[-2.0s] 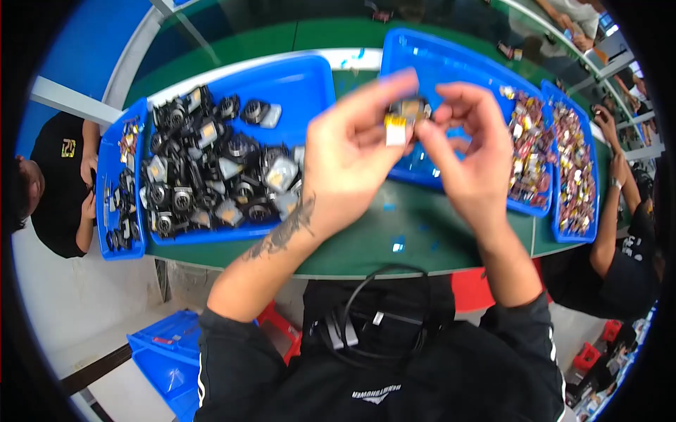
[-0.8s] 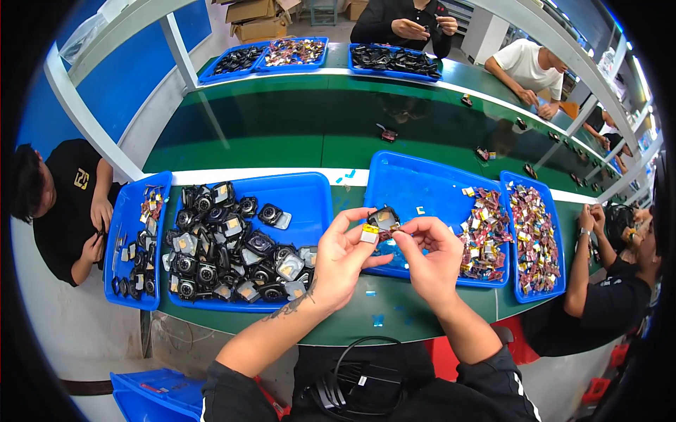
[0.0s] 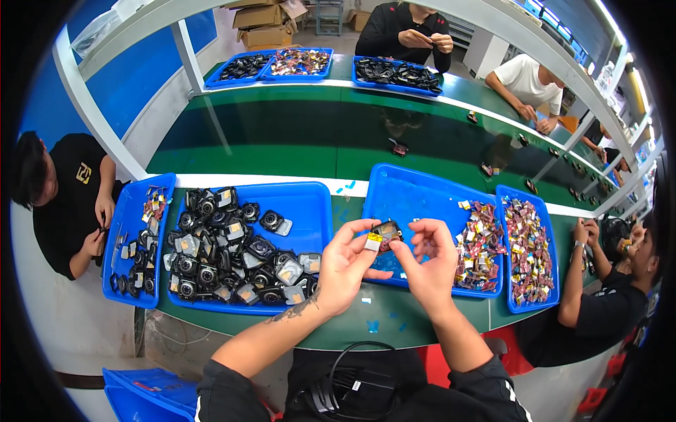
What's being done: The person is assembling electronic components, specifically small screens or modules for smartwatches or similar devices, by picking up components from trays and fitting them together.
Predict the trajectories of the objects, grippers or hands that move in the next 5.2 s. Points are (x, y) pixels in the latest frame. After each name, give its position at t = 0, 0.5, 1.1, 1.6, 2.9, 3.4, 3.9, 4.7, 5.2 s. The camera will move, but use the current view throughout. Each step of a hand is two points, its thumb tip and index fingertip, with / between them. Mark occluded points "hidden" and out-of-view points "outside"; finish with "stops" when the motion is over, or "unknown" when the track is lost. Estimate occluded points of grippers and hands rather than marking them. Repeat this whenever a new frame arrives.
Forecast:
black watch case with circuit board and battery: (384, 234) (350, 233) (342, 154) (403, 153) stops
black watch case: hidden hidden (271, 220) (337, 214) (337, 227) (344, 223) (371, 236) (367, 243) (367, 247)
red circuit board with battery: hidden hidden hidden hidden (455, 253) (487, 226) (424, 263) (388, 274) (399, 269)
left hand: (377, 246)/(375, 222) (382, 246)/(378, 223) (281, 227)/(282, 209) (319, 201)/(341, 195) (344, 233)/(343, 207) (357, 237)/(365, 225) (394, 273)/(400, 251) (390, 270)/(388, 260) (388, 272)/(388, 263)
right hand: (393, 244)/(409, 228) (391, 241)/(396, 232) (349, 160)/(355, 157) (455, 233)/(456, 229) (466, 258)/(466, 254) (493, 236)/(492, 214) (439, 249)/(433, 229) (395, 261)/(393, 256) (396, 255)/(393, 261)

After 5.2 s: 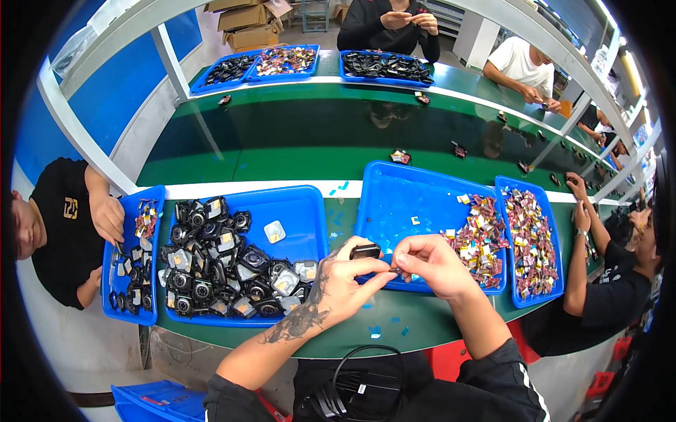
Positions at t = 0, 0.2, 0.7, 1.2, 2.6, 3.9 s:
black watch case: (364, 252) (362, 250) (360, 245) (359, 243) (393, 242) (383, 249)
red circuit board with battery: (399, 273) (388, 279) (383, 273) (390, 264) (391, 273) (390, 271)
left hand: (388, 277)/(388, 267) (389, 279)/(386, 269) (386, 272)/(384, 263) (362, 254)/(350, 226) (380, 261)/(381, 236) (376, 271)/(392, 254)
right hand: (396, 260)/(392, 266) (396, 262)/(394, 266) (402, 239)/(407, 232) (396, 260)/(394, 254) (389, 259)/(390, 251) (398, 264)/(402, 243)

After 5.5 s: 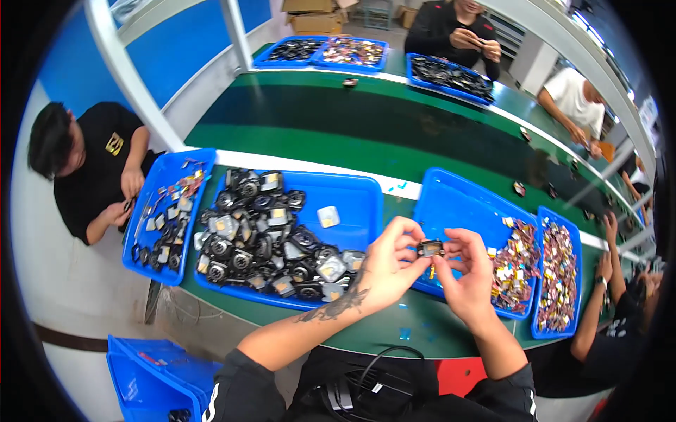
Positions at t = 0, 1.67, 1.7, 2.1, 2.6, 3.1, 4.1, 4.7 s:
black watch case: (430, 248) (458, 157) stops
black watch case: hidden (365, 215) (375, 214) (412, 227) (419, 244) (417, 232) (420, 252) (416, 245)
red circuit board with battery: hidden hidden hidden (492, 237) (436, 277) (443, 266) (435, 272) (435, 270)
left hand: (429, 261)/(419, 236) (369, 206)/(372, 192) (379, 209)/(381, 197) (422, 230)/(426, 210) (434, 265)/(434, 256) (439, 268)/(438, 246) (438, 271)/(436, 267) (436, 271)/(436, 260)
right hand: (436, 258)/(445, 234) (436, 228)/(444, 214) (458, 223)/(465, 213) (493, 242)/(493, 232) (448, 260)/(451, 251) (449, 254)/(452, 252) (447, 255)/(450, 256) (449, 241)/(451, 237)

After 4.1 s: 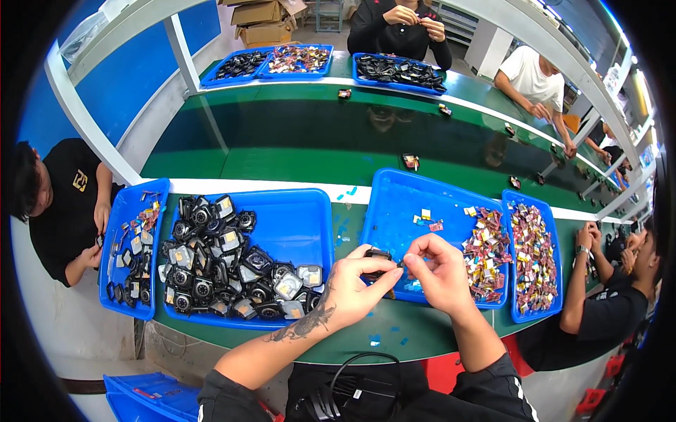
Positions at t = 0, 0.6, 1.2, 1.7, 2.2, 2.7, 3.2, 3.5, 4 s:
black watch case: (377, 257) (369, 252) (373, 246) (392, 245) (394, 246) (392, 252) (391, 256) (369, 231) (376, 253)
red circuit board with battery: (396, 276) (394, 274) (396, 262) (393, 264) (394, 276) (393, 275) (390, 276) (375, 264) (392, 273)
left hand: (398, 275)/(397, 271) (396, 275)/(394, 264) (370, 247)/(374, 226) (381, 255)/(386, 236) (386, 262)/(387, 242) (387, 268)/(388, 248) (382, 267)/(388, 250) (362, 245)/(352, 230) (377, 268)/(388, 256)
right hand: (406, 257)/(409, 258) (409, 242)/(411, 237) (398, 261)/(394, 251) (399, 263)/(394, 246) (397, 261)/(398, 252) (397, 265)/(400, 258) (396, 264)/(418, 250) (375, 285)/(380, 263) (394, 287)/(404, 265)

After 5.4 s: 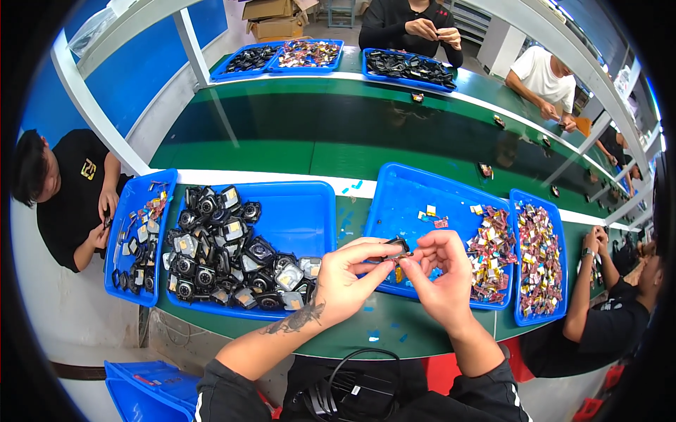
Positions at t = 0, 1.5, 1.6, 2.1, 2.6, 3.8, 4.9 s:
black watch case: (394, 248) (388, 153) stops
black watch case: hidden (259, 252) (262, 245) (304, 246) (374, 232) (371, 236) (388, 242)
red circuit board with battery: (438, 222) (438, 222) (438, 222) (438, 222) (431, 219) (386, 255) (391, 260)
left hand: (391, 268)/(397, 246) (111, 356)/(98, 322) (200, 244)/(198, 214) (297, 244)/(307, 230) (370, 220)/(377, 219) (386, 246)/(395, 248) (386, 255)/(390, 227)
right hand: (403, 264)/(418, 242) (263, 267)/(260, 240) (268, 259)/(266, 234) (314, 254)/(311, 250) (427, 225)/(424, 213) (418, 242)/(411, 224) (390, 256)/(387, 242)

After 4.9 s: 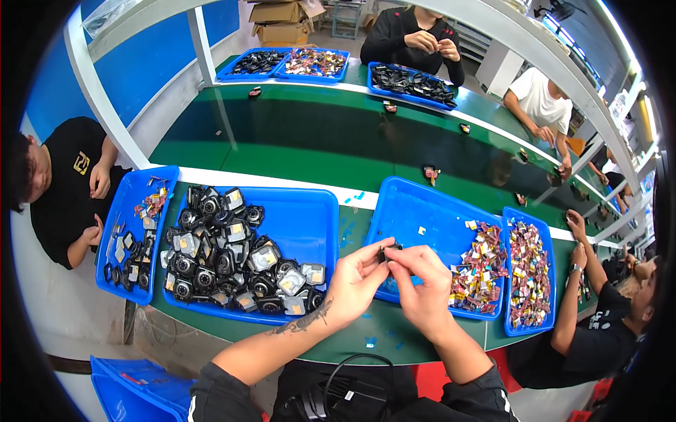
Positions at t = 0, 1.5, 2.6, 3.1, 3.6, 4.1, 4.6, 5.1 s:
black watch case: (390, 252) (404, 255) (382, 252) (392, 255) (396, 253) (379, 233) (406, 167) (418, 167)
red circuit board with battery: (392, 269) (400, 275) (400, 274) (401, 258) (395, 259) (377, 241) (402, 164) (415, 165)
black watch case: hidden hidden hidden hidden hidden hidden (270, 247) (367, 232)
left hand: (387, 264)/(391, 238) (394, 270)/(402, 245) (380, 269)/(396, 255) (386, 267)/(390, 249) (391, 273)/(393, 230) (352, 255)/(346, 223) (280, 257)/(268, 249) (368, 225)/(376, 219)
right hand: (391, 265)/(390, 252) (403, 264)/(407, 262) (405, 266)/(407, 264) (397, 269)/(412, 255) (399, 267)/(419, 257) (410, 232)/(414, 204) (401, 170)/(414, 164) (470, 265)/(471, 257)

